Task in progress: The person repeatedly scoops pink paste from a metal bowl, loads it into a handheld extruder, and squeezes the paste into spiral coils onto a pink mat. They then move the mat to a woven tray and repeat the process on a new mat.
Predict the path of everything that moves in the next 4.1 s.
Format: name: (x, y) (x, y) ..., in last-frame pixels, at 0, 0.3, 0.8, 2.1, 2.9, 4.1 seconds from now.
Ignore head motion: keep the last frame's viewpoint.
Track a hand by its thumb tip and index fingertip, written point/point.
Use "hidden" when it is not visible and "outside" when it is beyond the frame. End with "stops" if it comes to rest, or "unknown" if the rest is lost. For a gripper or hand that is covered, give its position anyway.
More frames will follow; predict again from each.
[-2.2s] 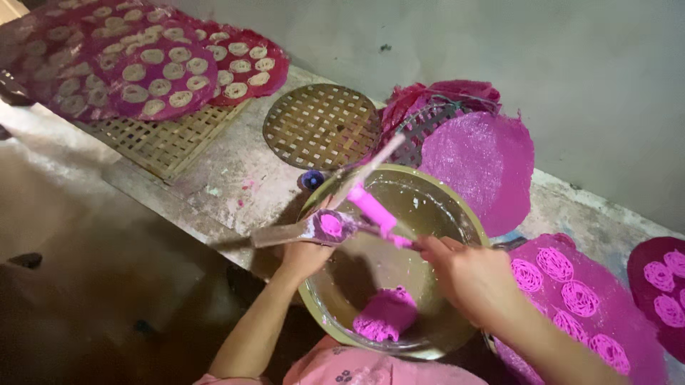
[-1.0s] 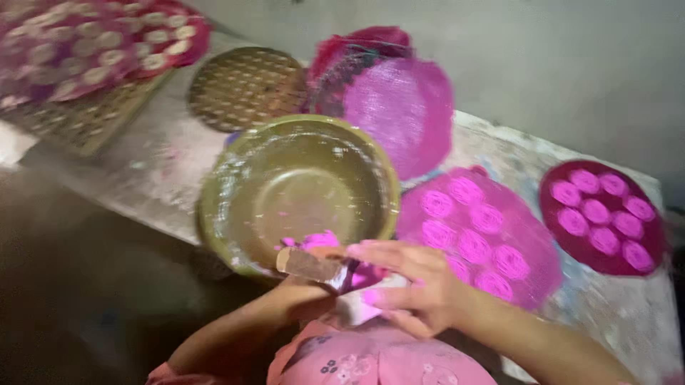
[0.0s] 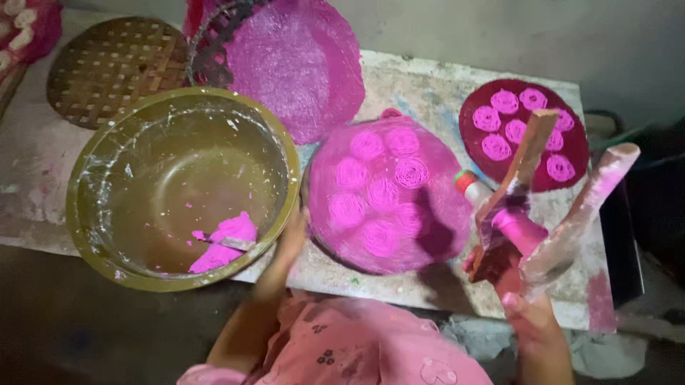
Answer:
wooden hand extruder press: (527, 225) (511, 233) (431, 237) (422, 215) (492, 235) (511, 268)
left hand: (309, 211)/(302, 196) (308, 211)/(303, 198) (342, 209)/(350, 178) (358, 153)/(373, 154) (359, 249)/(368, 235) (306, 187)/(294, 172)
right hand: (506, 299)/(509, 246) (503, 305)/(498, 283) (482, 279)/(435, 267) (460, 242)/(456, 268) (506, 280)/(476, 276) (493, 238)/(501, 229)

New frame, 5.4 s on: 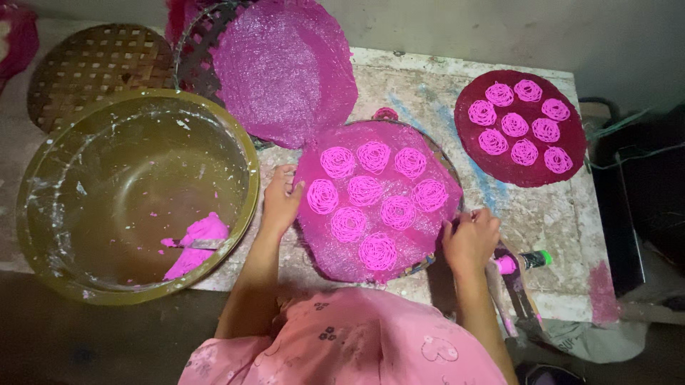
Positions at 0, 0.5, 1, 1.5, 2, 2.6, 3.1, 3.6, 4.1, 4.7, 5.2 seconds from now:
wooden hand extruder press: (512, 273) (512, 273) (512, 273) (512, 273) (506, 269) (582, 225) (629, 236) (602, 245) (544, 229) (371, 222) (352, 206)
pink mesh mat: (375, 199) (372, 199) (444, 191) (542, 184) (527, 179) stops
pink mesh mat: (285, 73) (285, 73) (285, 73) (285, 73) (285, 73) (285, 73) (289, 71) (363, 107) (377, 189) (361, 189) (361, 189)
left hand: (303, 182)/(296, 167) (303, 169)/(300, 165) (387, 109)/(391, 112) (516, 117)/(512, 113) (361, 152)/(363, 139) (292, 129)/(293, 112) (296, 126)/(293, 119) (373, 154)/(380, 140) (372, 261)/(384, 244) (289, 162)/(321, 168) (282, 156)/(303, 166)
right hand: (444, 223)/(457, 218) (440, 207)/(448, 206) (551, 172)/(554, 173) (636, 194)/(642, 194) (474, 302)/(520, 278) (538, 198)/(570, 190) (593, 195)/(615, 185) (576, 270)/(580, 229) (534, 295)/(512, 269) (426, 230)/(425, 267) (398, 217)/(411, 242)

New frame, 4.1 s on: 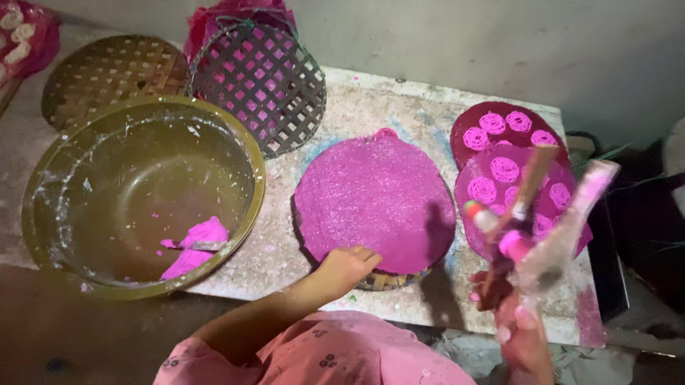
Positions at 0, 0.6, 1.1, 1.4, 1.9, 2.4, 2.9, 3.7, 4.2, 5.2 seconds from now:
wooden hand extruder press: (530, 244) (370, 230) (353, 214) (351, 218) (363, 209) (373, 200) (331, 184) (340, 165) (358, 150) (332, 139)
left hand: (366, 274)/(378, 257) (292, 171)/(322, 178) (285, 166)/(305, 176) (279, 167)/(302, 178) (327, 184)/(350, 204) (307, 199)/(323, 179) (262, 147)/(284, 159) (271, 133)/(300, 133) (324, 186)/(320, 172) (258, 108)/(284, 121)
right hand: (522, 312)/(501, 286) (420, 244)/(417, 281) (393, 230)/(405, 256) (393, 231)/(406, 261) (400, 221)/(407, 242) (414, 216)/(410, 243) (371, 192)/(383, 215) (376, 175)/(391, 196) (390, 170)/(394, 184) (368, 151)/(377, 159)

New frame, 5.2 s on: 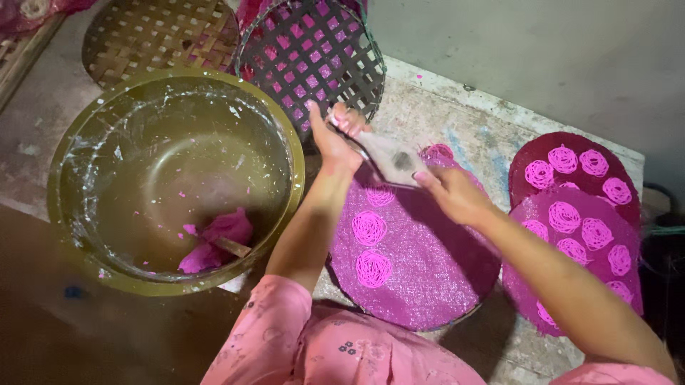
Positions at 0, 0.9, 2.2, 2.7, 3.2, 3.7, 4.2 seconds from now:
wooden hand extruder press: (387, 160) (413, 134) (171, 248) (83, 210) (107, 214) (120, 207) (128, 207)
small metal spatula: (227, 245) (227, 245) hidden (212, 226) (233, 230) (231, 227) (236, 234)
left hand: (310, 104)/(336, 125) (364, 131)/(378, 139) (128, 257)/(155, 254) (103, 225)/(73, 194) (131, 214)/(89, 203) (134, 216)/(106, 199) (139, 216)/(118, 202)
right hand: (422, 176)/(427, 182) (435, 158)/(439, 177) (247, 242)/(234, 226) (238, 238)/(241, 229) (256, 242)/(260, 238) (254, 225)/(274, 231) (258, 240)/(263, 237)

